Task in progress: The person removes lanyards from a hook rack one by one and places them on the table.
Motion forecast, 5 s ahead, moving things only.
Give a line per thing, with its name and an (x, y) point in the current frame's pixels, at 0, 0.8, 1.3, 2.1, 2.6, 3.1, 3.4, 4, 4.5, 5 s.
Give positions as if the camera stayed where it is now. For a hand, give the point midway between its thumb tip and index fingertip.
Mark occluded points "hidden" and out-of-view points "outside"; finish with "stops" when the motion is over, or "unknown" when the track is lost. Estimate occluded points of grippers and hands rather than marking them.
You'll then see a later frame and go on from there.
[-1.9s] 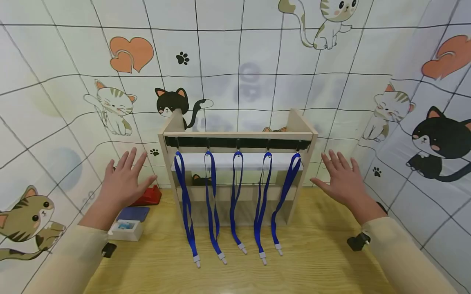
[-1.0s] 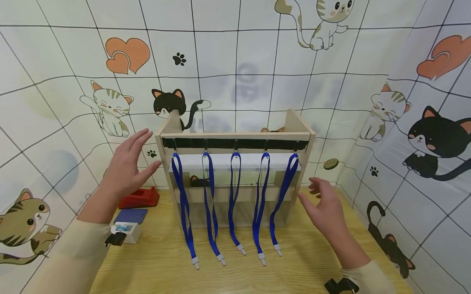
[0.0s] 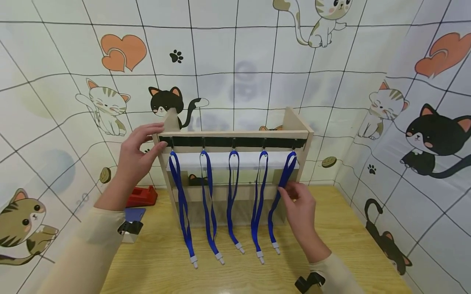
blue lanyard with white clip: (277, 197) (277, 196) (286, 200) (321, 182) (311, 169) (316, 171) (317, 175) (312, 184) (311, 192) (309, 195)
right hand: (285, 188) (285, 185) (295, 176) (331, 155) (321, 145) (325, 147) (324, 154) (316, 170) (317, 181) (314, 188)

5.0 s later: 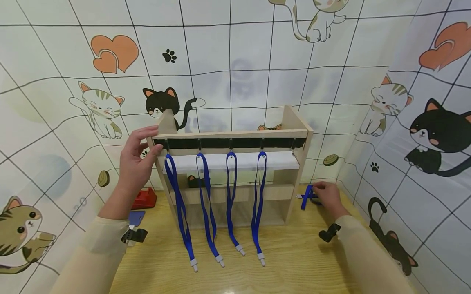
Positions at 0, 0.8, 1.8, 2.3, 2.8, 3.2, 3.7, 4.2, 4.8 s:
right hand: (316, 187) (311, 192) (314, 184) (293, 185) (263, 188) (258, 189) (258, 189) (261, 188) (270, 178)

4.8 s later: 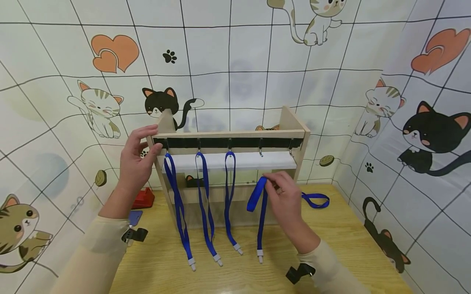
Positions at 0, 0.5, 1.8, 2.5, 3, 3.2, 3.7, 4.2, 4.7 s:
blue lanyard with white clip: (262, 204) (280, 201) (344, 182) (335, 187) (325, 194) (323, 198) (322, 207) (323, 212) (320, 212)
right hand: (268, 178) (293, 172) (355, 155) (341, 166) (329, 179) (327, 184) (326, 194) (329, 203) (329, 208)

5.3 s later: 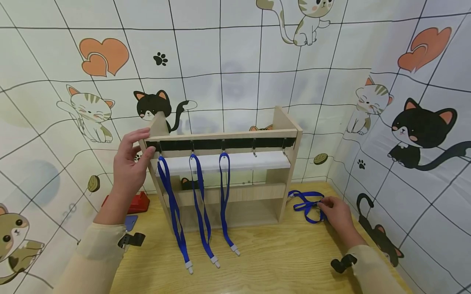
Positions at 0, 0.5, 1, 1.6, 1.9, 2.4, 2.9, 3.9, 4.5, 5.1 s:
blue lanyard with white clip: (224, 202) (224, 202) (224, 202) (224, 202) (224, 202) (221, 203) (218, 203) (226, 205) (260, 204) (300, 197)
right hand: (322, 203) (317, 193) (294, 185) (245, 187) (231, 187) (221, 186) (217, 186) (231, 181) (269, 176) (316, 168)

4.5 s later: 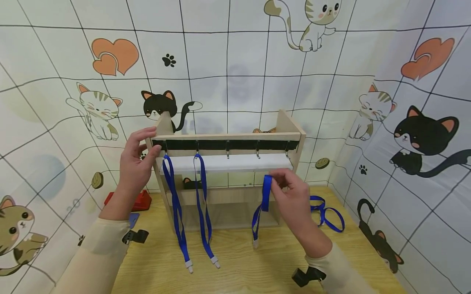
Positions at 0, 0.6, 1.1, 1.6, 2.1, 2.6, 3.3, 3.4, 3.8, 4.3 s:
blue lanyard with white clip: (263, 205) (302, 200) (328, 200) (340, 200) (328, 214) (325, 225) (324, 239) (323, 240) (321, 244) (320, 245)
right hand: (272, 177) (319, 171) (343, 171) (355, 172) (343, 185) (340, 201) (332, 219) (330, 221) (324, 227) (323, 226)

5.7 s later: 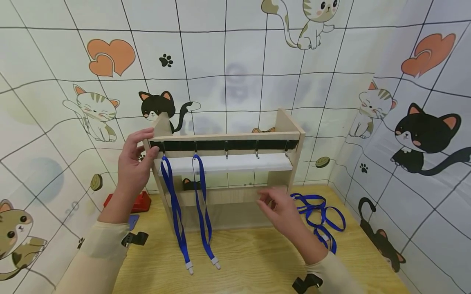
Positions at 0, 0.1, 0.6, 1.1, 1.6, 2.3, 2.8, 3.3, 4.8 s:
blue lanyard with white clip: (202, 209) (202, 209) (202, 209) (200, 211) (199, 211) (202, 210) (223, 207) (258, 200) (285, 206)
right hand: (260, 199) (252, 197) (215, 192) (198, 190) (197, 194) (201, 185) (227, 180) (264, 176) (295, 182)

